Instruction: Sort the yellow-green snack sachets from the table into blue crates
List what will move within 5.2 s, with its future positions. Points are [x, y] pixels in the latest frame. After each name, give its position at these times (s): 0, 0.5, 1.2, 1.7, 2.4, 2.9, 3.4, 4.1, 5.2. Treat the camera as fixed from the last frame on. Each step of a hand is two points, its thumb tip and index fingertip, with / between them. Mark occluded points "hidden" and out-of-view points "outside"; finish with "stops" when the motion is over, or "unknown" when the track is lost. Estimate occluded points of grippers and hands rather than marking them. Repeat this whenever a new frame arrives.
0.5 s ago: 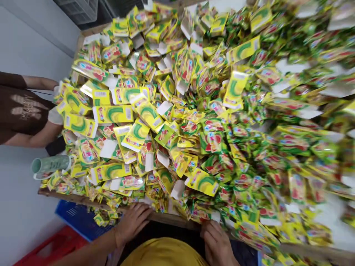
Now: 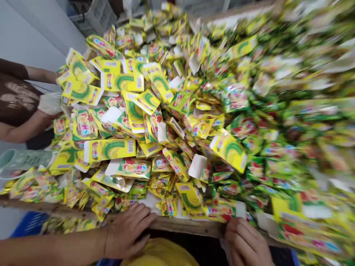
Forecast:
yellow-green snack box: hidden [190, 212] [190, 212] [190, 212] [171, 216] [165, 210] [174, 214] [168, 209] hidden
bunch of small snack sachets: hidden hidden [160, 211] [173, 262] [172, 233] [159, 223] hidden hidden hidden
left hand: [146, 236]/[156, 218] [170, 212]/[164, 202] [152, 206]/[159, 204] [162, 248]/[172, 248] [166, 222]/[171, 213] [162, 234]/[165, 225] [159, 230]/[170, 223] [159, 209]/[164, 207] [80, 246]/[82, 242]
right hand: [231, 242]/[223, 244] [230, 206]/[236, 201] [170, 212]/[165, 204] [169, 254]/[174, 240] [172, 233]/[172, 225] [168, 224]/[158, 220] [173, 238]/[176, 223] [167, 212]/[167, 207] [202, 199]/[212, 187]

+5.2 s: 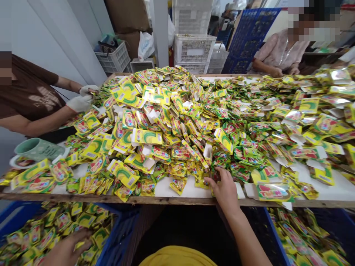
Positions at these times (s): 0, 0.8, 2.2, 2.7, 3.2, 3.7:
yellow-green snack box: [227, 190] [227, 190] [204, 187] [187, 182] [179, 187] [180, 186]
bunch of small snack sachets: [210, 177] [186, 185] [227, 182] [192, 175] hidden hidden
left hand: [99, 229]/[96, 231] [177, 182]/[175, 181] [211, 194]/[202, 181] [193, 185]/[188, 177] [186, 189]/[186, 183] [180, 191]/[184, 181]
right hand: [209, 174]/[214, 168] [193, 184]/[196, 181] [225, 184]/[222, 184] [197, 177]/[192, 172] [178, 188]/[181, 192] [184, 187]/[183, 184]

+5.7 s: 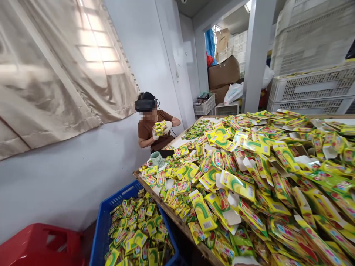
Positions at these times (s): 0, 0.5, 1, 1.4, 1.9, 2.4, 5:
yellow-green snack box: [237, 185] [237, 185] [237, 185] [237, 185] [237, 185] [246, 191] outside

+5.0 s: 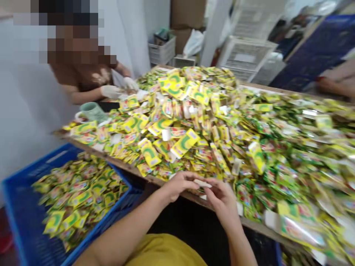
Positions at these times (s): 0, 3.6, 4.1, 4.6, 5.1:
yellow-green snack box: [201, 185] [200, 192] [111, 191] hidden hidden
bunch of small snack sachets: hidden hidden hidden [247, 199] [224, 193]
left hand: [204, 187]/[207, 182] [204, 192]/[209, 189] [106, 199]/[109, 190] [188, 193]/[192, 192] [195, 188]/[193, 181]
right hand: [208, 186]/[206, 181] [210, 199]/[204, 192] [209, 194]/[207, 183] [254, 200]/[248, 193] [222, 192]/[227, 192]

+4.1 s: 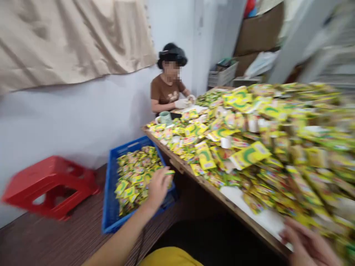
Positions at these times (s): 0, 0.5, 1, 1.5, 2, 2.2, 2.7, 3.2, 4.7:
yellow-green snack box: [250, 156] [250, 156] [250, 156] [250, 156] [255, 153] [254, 159] [279, 218] [274, 211] [267, 209]
bunch of small snack sachets: hidden outside [303, 234] [261, 205] [261, 227] [264, 224] [329, 240] [275, 206] hidden
left hand: [165, 178]/[167, 173] [243, 208]/[248, 210] [249, 212]/[246, 201] [258, 201]/[258, 200] [240, 161]/[247, 149] [239, 165]/[243, 159] [282, 216]/[275, 207] [281, 222]/[277, 214] [272, 211]/[270, 206]
right hand: [275, 224]/[270, 210] outside [300, 230]/[309, 236] [262, 204]/[264, 209] [274, 239]/[260, 225] [271, 235]/[264, 223] [335, 241]/[330, 231] [288, 218]/[274, 205] [272, 213]/[270, 207]

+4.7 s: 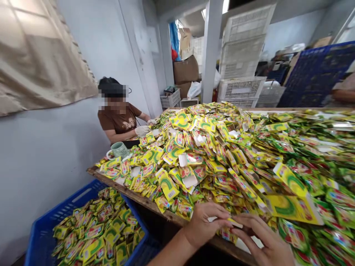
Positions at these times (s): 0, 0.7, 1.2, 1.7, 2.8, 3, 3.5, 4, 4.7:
yellow-green snack box: [167, 184] [167, 184] [168, 181] [169, 182] [212, 200] [210, 210] [235, 219] [230, 218] [233, 224]
bunch of small snack sachets: hidden hidden hidden [210, 219] [246, 213] [253, 211] [241, 210] hidden hidden
left hand: [234, 225]/[233, 218] [115, 214]/[112, 211] [172, 181]/[163, 168] [172, 182]/[157, 167] [229, 221]/[213, 191] [235, 234]/[213, 196] [238, 217]/[237, 208] [244, 230]/[240, 218] [230, 210]/[231, 204]
right hand: [236, 226]/[233, 219] [282, 233]/[286, 229] [200, 194]/[193, 190] [212, 215]/[210, 210] unknown

